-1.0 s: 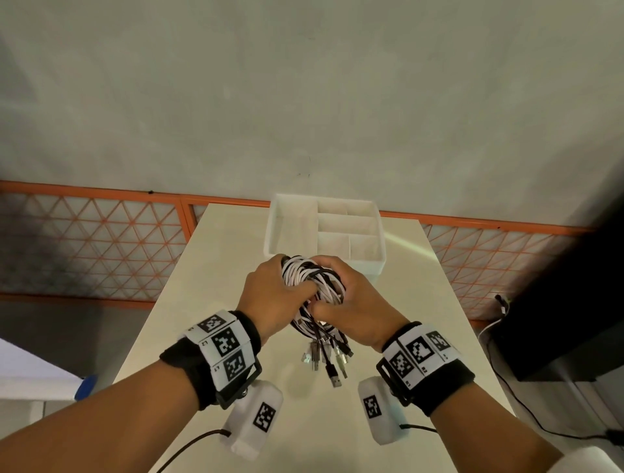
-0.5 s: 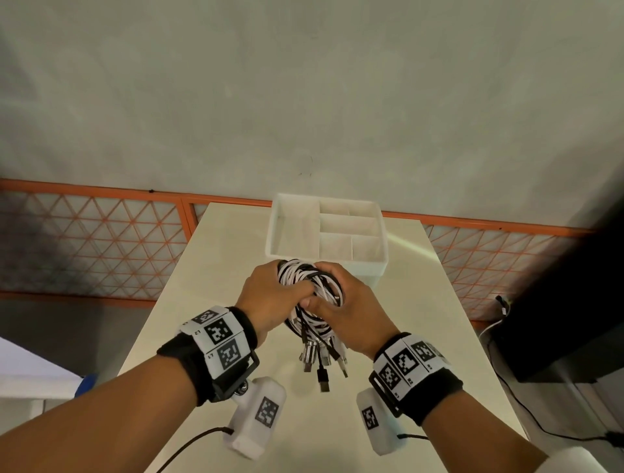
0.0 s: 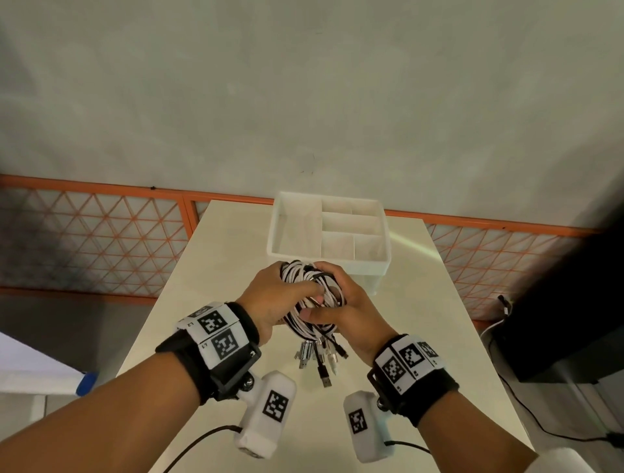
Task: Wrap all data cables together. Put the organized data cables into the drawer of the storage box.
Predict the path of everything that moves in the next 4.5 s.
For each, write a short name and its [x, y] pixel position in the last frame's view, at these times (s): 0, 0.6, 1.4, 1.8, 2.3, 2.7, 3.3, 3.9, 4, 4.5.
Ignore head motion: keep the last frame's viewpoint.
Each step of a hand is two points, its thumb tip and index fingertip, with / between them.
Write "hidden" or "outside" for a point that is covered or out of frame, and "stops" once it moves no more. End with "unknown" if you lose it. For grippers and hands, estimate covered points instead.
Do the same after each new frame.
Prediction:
coiled bundle of black and white data cables: [312, 297] [309, 298] [307, 317] [343, 328] [351, 322] [347, 311] [323, 307] [309, 327] [312, 327] [324, 327]
clear plastic storage box drawer: hidden hidden [320, 291] [320, 291] [320, 291] [314, 312] [313, 325] stops
left hand: [323, 294]/[320, 280] [313, 298]/[311, 279] [318, 327]/[319, 312] [319, 313]/[318, 312] [332, 329]/[330, 337] [307, 325]/[309, 309] [287, 349]/[299, 348] [298, 334]/[313, 312] [302, 337]/[313, 319] [310, 344]/[311, 323]
right hand: [302, 317]/[308, 268] [288, 329]/[313, 266] [300, 348]/[306, 291] [337, 359]/[342, 307] [344, 353]/[350, 300] [341, 342]/[346, 288] [332, 337]/[319, 287] [320, 347]/[299, 303] [320, 348]/[296, 299] [341, 394]/[330, 356]

